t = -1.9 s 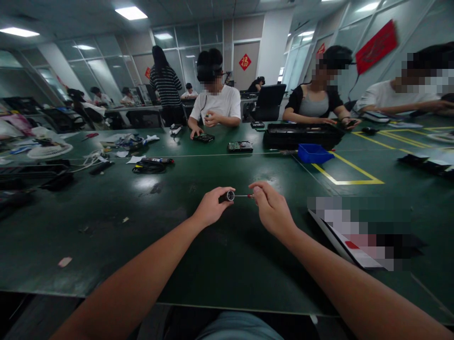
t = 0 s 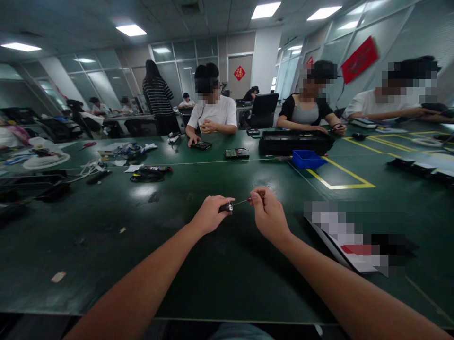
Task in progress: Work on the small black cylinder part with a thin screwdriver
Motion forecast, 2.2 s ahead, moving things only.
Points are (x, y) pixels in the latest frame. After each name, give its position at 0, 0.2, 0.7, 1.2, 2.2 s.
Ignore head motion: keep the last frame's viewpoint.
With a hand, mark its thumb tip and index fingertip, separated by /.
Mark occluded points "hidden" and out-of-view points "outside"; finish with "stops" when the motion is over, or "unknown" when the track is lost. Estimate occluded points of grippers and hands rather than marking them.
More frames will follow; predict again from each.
left hand: (230, 213)/(236, 201) (230, 214)/(236, 202) (229, 211)/(232, 200) (232, 205)/(230, 200) (206, 185)/(210, 185)

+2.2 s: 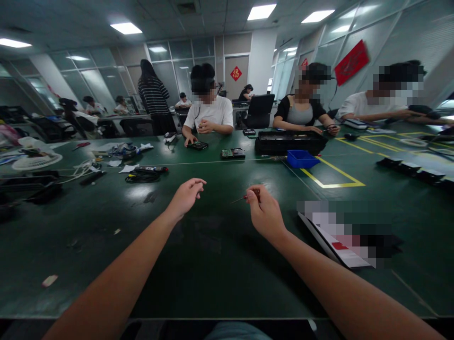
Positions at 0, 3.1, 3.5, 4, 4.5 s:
small black cylinder part: hidden (41, 205) (133, 180) (223, 212) (222, 210)
left hand: (202, 185)/(206, 185) (51, 194)/(53, 189) (136, 173)/(137, 162) (225, 214)/(235, 209) (224, 215)/(230, 207)
right hand: (249, 191)/(246, 194) (244, 194)/(242, 198) (244, 195)/(242, 199) (245, 194)/(243, 197) (241, 196)/(241, 202)

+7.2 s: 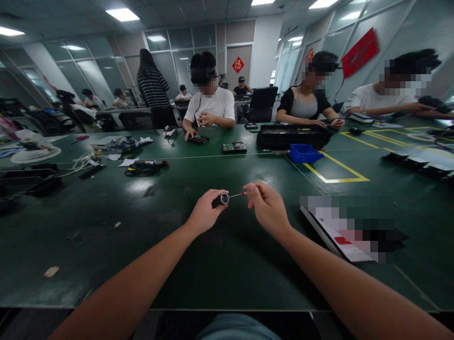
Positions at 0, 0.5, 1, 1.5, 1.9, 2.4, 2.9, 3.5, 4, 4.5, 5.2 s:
right hand: (248, 186)/(243, 192) (249, 185)/(242, 191) (248, 186)/(245, 187) (257, 180)/(253, 185) (254, 183)/(249, 186) (253, 183)/(249, 186) (245, 184)/(248, 194) (241, 191)/(242, 191) (247, 188)/(241, 189) (252, 183)/(245, 187) (254, 183)/(248, 187)

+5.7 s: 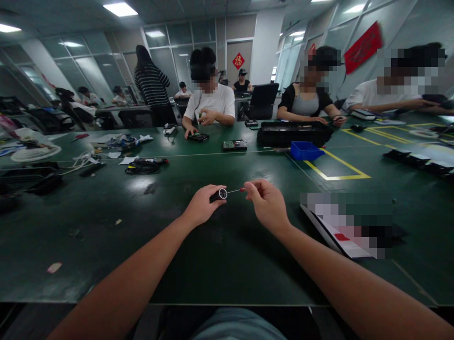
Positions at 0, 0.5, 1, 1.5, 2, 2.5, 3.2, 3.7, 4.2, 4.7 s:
small black cylinder part: (219, 195) (220, 196) (220, 195) (222, 196) (220, 196) (220, 196) (220, 195) (219, 195) (222, 201) (212, 186)
small round insert: hidden hidden hidden hidden hidden hidden hidden hidden (230, 201) (229, 211)
left hand: (224, 201)/(227, 188) (225, 202)/(228, 190) (223, 200)/(230, 189) (226, 202)/(229, 189) (225, 201)/(228, 189) (225, 202)/(228, 190) (225, 200)/(228, 187) (224, 200)/(228, 189) (227, 206)/(231, 195) (219, 189)/(218, 179)
right hand: (246, 183)/(244, 189) (250, 186)/(245, 184) (256, 178)/(252, 184) (253, 180)/(248, 183) (244, 183)/(249, 195) (245, 186)/(241, 190) (252, 180)/(248, 183) (260, 178)/(256, 182) (251, 181)/(249, 186) (253, 181)/(250, 186)

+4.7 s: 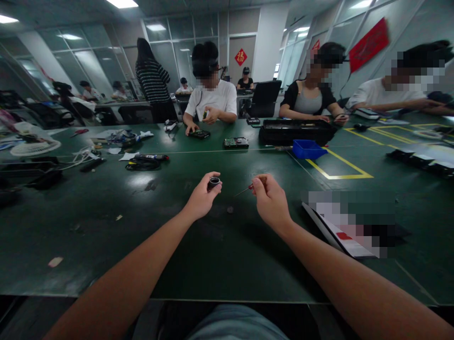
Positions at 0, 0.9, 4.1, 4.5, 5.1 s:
small black cylinder part: (214, 183) (226, 205) hidden hidden hidden
small black cylinder part: hidden hidden hidden (66, 189) (194, 178)
left hand: (220, 186)/(220, 176) (231, 208)/(231, 209) unknown
right hand: (255, 178)/(252, 184) (254, 179)/(251, 184) (247, 183)/(244, 188) stops

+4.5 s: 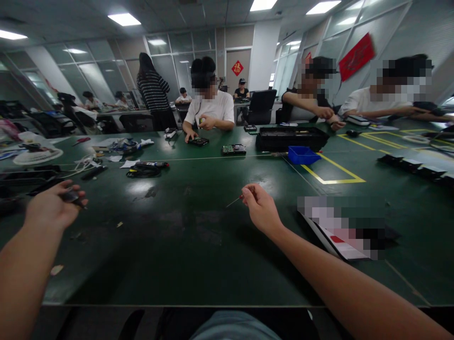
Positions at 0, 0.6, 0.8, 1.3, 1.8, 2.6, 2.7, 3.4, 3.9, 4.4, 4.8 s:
small black cylinder part: (72, 197) (194, 185) (222, 198) (220, 204) stops
left hand: (76, 190)/(75, 185) (197, 186)/(203, 172) (223, 199)/(232, 188) (222, 207)/(229, 198) (225, 207)/(228, 196) stops
right hand: (244, 189)/(241, 194) (245, 189)/(242, 194) (244, 189)/(243, 194) (238, 194)/(239, 200) (251, 186)/(248, 186) (248, 187)/(246, 186) (247, 187)/(245, 185) (243, 188)/(253, 200) (242, 194)/(241, 191) (247, 189)/(241, 195) (250, 183)/(246, 187)

